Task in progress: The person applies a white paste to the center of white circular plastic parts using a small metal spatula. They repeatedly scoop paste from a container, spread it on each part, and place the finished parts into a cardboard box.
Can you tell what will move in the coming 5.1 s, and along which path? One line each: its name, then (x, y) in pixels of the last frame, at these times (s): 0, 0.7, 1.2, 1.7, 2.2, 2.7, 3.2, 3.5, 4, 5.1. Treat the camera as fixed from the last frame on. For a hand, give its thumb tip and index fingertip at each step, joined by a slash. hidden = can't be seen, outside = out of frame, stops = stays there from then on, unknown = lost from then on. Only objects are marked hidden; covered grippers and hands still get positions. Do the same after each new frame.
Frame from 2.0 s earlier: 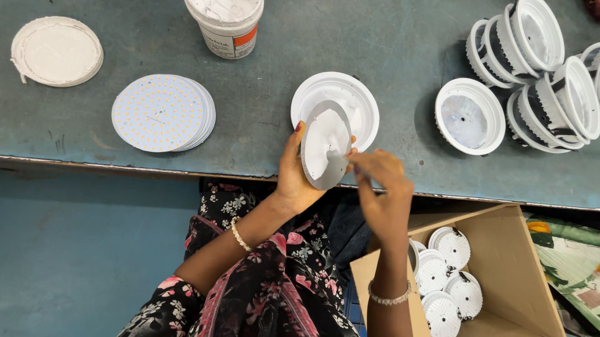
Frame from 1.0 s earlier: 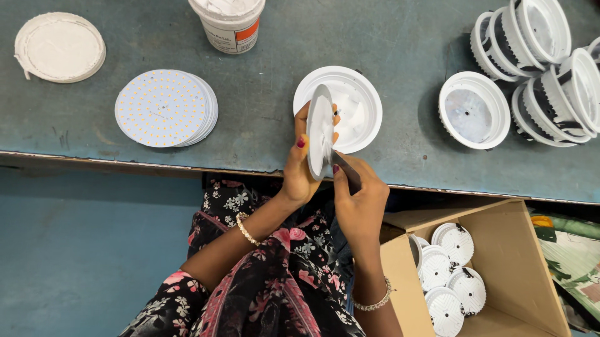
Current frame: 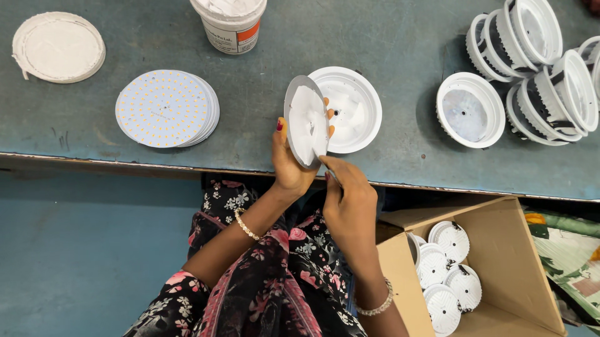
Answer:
small metal spatula: (330, 171) (310, 145) (418, 146) (414, 138) (418, 139) (415, 140) (414, 140) (414, 140) (414, 139) (413, 72)
round LED board: (307, 122) (318, 129) (307, 99) (334, 111) (331, 114) (352, 62) outside stops
white round lamp housing: (338, 110) (338, 110) (338, 110) (338, 110) (340, 111) (358, 59) outside stops
white round lamp housing: (536, 28) (536, 28) (536, 28) (536, 28) (536, 28) (536, 28) (536, 28) (536, 28) (533, 36) (316, 103)
left hand: (276, 122)/(311, 99) (282, 119)/(326, 110) (284, 89)/(322, 68) (356, 134)/(359, 101) (318, 109)/(305, 89) (347, 59)/(333, 41) (453, 19)/(447, 6) (507, 57)/(515, 6) (530, 60)/(524, 36) (296, 75)/(293, 57)
right hand: (332, 174)/(325, 156) (321, 157)/(308, 130) (415, 145)/(420, 138) (411, 141)/(415, 132) (414, 140)/(415, 133) (413, 140)/(413, 132) (412, 140)/(412, 133) (411, 141)/(411, 133) (409, 139)/(410, 132) (412, 74)/(416, 67)

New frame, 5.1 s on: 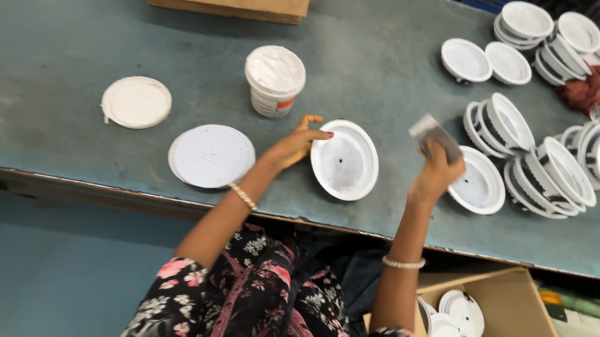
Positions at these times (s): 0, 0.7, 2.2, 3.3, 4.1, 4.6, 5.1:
small metal spatula: (435, 139) (283, 64) (371, 85) (357, 176) (382, 144) (350, 175) (374, 175)
white round lamp housing: (344, 160) (353, 164) (351, 160) (359, 155) (369, 152) (362, 153) (359, 149)
left hand: (329, 135)/(324, 120) (348, 127)/(347, 132) (355, 124)/(360, 134) (356, 132)/(371, 126) (370, 134)/(382, 126) (360, 127)/(372, 124) (354, 119)/(363, 123)
right hand: (434, 140)/(437, 134) (286, 66)/(283, 57) (379, 97)/(370, 81) (358, 188)/(359, 171) (378, 147)/(380, 137) (356, 184)/(344, 162) (380, 182)/(370, 167)

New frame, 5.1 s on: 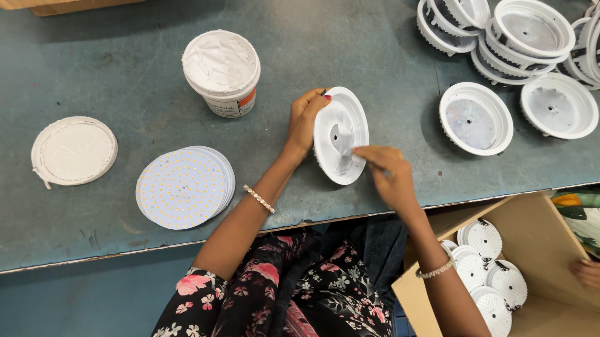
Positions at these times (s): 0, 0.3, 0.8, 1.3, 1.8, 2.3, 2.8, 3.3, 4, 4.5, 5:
small metal spatula: (364, 158) (359, 151) (345, 168) (354, 161) (355, 137) (369, 134) (339, 155) (335, 152) (344, 165) (360, 143) (356, 161)
left hand: (325, 99)/(337, 100) (330, 104)/(341, 100) (338, 111)/(348, 98) (335, 111)/(347, 101) (338, 113)/(348, 101) (339, 111)/(350, 100) (335, 110)/(348, 100) stops
right hand: (372, 163)/(357, 151) (362, 157)/(355, 142) (342, 169)/(342, 159) (357, 167)/(348, 150) (355, 142)/(359, 128) (362, 133)/(365, 136) (337, 152)/(337, 136) (340, 163)/(329, 138) (345, 169)/(335, 152) (363, 153)/(355, 135) (358, 168)/(353, 153)

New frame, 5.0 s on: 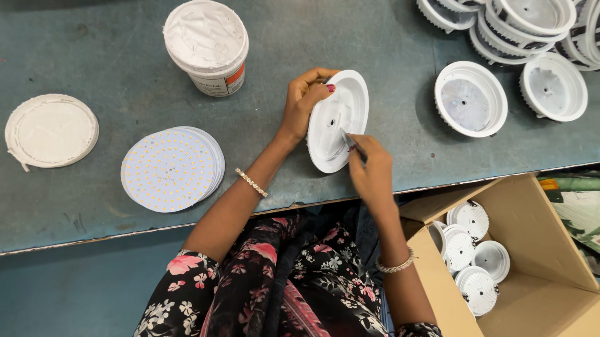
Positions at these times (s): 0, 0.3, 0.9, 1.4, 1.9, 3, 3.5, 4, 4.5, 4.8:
small metal spatula: (352, 144) (333, 154) (340, 150) (337, 112) (383, 135) (358, 101) (205, 25) (202, 17) (197, 8) outside
round LED board: (169, 170) (169, 170) (169, 170) (169, 170) (169, 170) (182, 162) (150, 152) (125, 159) (135, 156) (144, 152)
left hand: (328, 89)/(340, 78) (327, 90)/(340, 77) (327, 89)/(338, 78) (327, 87)/(340, 77) (316, 68)/(323, 74) (234, 169)/(168, 120) (187, 148)/(61, 127) (110, 162)/(43, 138) (96, 162)/(80, 129) (103, 160)/(104, 127)
right hand: (354, 151)/(349, 135) (330, 159)/(329, 140) (341, 152)/(344, 137) (336, 120)/(336, 100) (379, 138)/(377, 132) (355, 110)/(353, 97) (209, 27)/outside (198, 16)/outside (194, 2)/outside (199, 1)/outside

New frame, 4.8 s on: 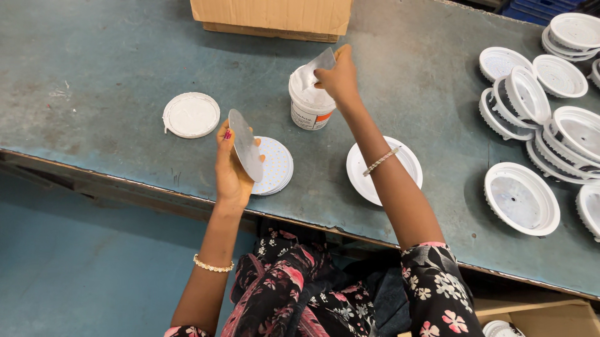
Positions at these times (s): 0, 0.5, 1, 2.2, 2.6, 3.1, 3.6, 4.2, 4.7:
small metal spatula: (320, 66) (366, 127) (359, 185) (401, 183) (384, 195) (385, 201) (397, 201) (386, 228) (383, 218)
round LED board: (245, 145) (321, 148) (358, 172) (372, 191) (368, 186) (369, 190) (366, 189) (365, 188) (366, 182)
left hand: (226, 136)/(232, 120) (285, 134)/(327, 122) (332, 149)/(374, 147) (364, 174)/(381, 164) (358, 169)/(376, 164) (354, 164)/(381, 167) (346, 157)/(381, 163) (341, 160)/(378, 163) (358, 178)/(362, 153)
right hand: (317, 70)/(334, 58) (364, 130)/(363, 115) (367, 208)/(360, 177) (396, 184)/(398, 169) (385, 199)/(385, 184) (381, 197)/(381, 182) (398, 206)/(391, 189) (389, 226)/(387, 211) (379, 215)/(381, 201)

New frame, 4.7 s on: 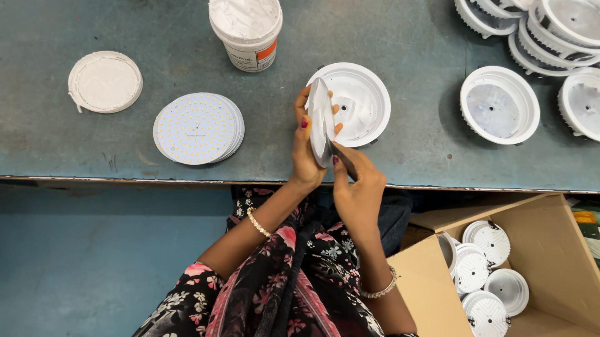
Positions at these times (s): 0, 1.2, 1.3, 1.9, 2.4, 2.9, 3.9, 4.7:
small metal spatula: (342, 160) (348, 117) (334, 124) (353, 147) (349, 144) (343, 164) (444, 139) (445, 138)
round LED board: (321, 123) (326, 123) (324, 123) (327, 126) (326, 128) (326, 123) (349, 114) (352, 114)
left hand: (305, 121)/(311, 89) (304, 119)/(322, 92) (298, 110)/(329, 96) (293, 105)/(335, 95) (295, 105)/(337, 96) (285, 99)/(335, 89) (378, 152)/(386, 110) (358, 139)/(367, 114)
right hand: (338, 158)/(336, 142) (342, 124)/(338, 103) (336, 134)/(327, 110) (350, 150)/(343, 128) (347, 145)/(338, 128) (347, 166)/(339, 144) (442, 141)/(444, 130) (444, 139)/(449, 134)

